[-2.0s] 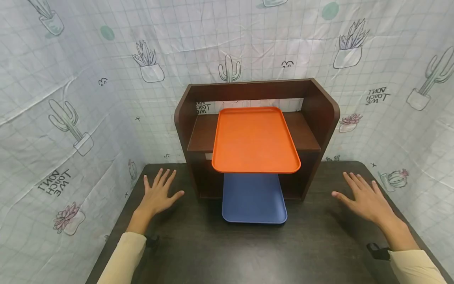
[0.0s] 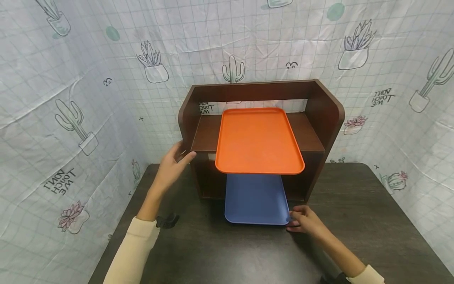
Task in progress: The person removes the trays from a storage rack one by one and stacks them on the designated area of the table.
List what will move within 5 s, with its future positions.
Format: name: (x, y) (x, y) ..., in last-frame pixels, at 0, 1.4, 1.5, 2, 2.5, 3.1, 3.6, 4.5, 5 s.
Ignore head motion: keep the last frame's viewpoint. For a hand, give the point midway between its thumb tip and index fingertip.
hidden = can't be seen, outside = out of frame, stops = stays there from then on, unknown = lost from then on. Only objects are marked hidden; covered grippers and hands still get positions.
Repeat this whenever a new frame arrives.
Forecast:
blue plastic tray: (256, 193) (259, 191) (261, 191) (264, 191) (265, 191) (266, 192) (264, 193) (262, 196) (264, 199)
right hand: (299, 209) (289, 211) (289, 209) (289, 207) (286, 207) (287, 208) (292, 208) (299, 206) (304, 204)

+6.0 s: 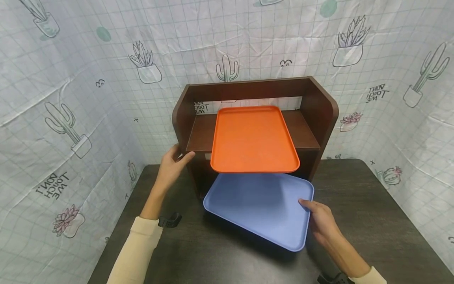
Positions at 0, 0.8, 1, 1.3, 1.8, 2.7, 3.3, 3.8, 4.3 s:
blue plastic tray: (261, 206) (260, 213) (260, 216) (261, 220) (260, 228) (259, 239) stops
right hand: (305, 201) (304, 204) (304, 206) (304, 209) (301, 214) (299, 223) (298, 227) (304, 224) (308, 226)

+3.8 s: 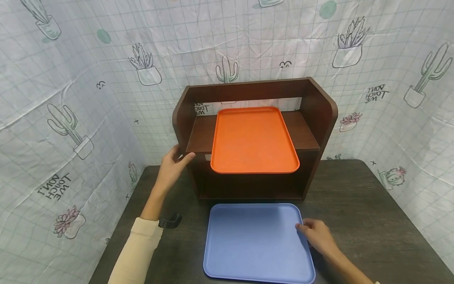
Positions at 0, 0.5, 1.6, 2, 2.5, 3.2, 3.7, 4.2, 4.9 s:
orange plastic tray: (253, 138) (253, 138) (253, 138) (253, 138) (253, 138) (253, 139) (257, 140) (262, 141) (262, 141)
right hand: (304, 223) (307, 226) (299, 212) (288, 191) (277, 172) (273, 161) (277, 160) (284, 159) (292, 158)

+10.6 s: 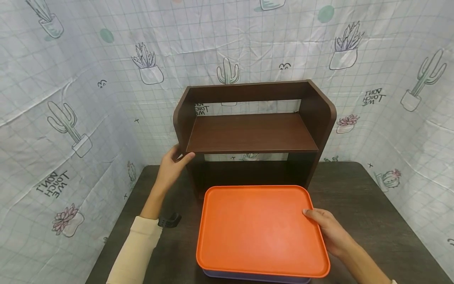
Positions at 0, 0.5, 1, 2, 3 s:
orange plastic tray: (260, 228) (257, 233) (256, 237) (256, 240) (255, 242)
right hand: (308, 214) (302, 220) (300, 225) (297, 226) (304, 224)

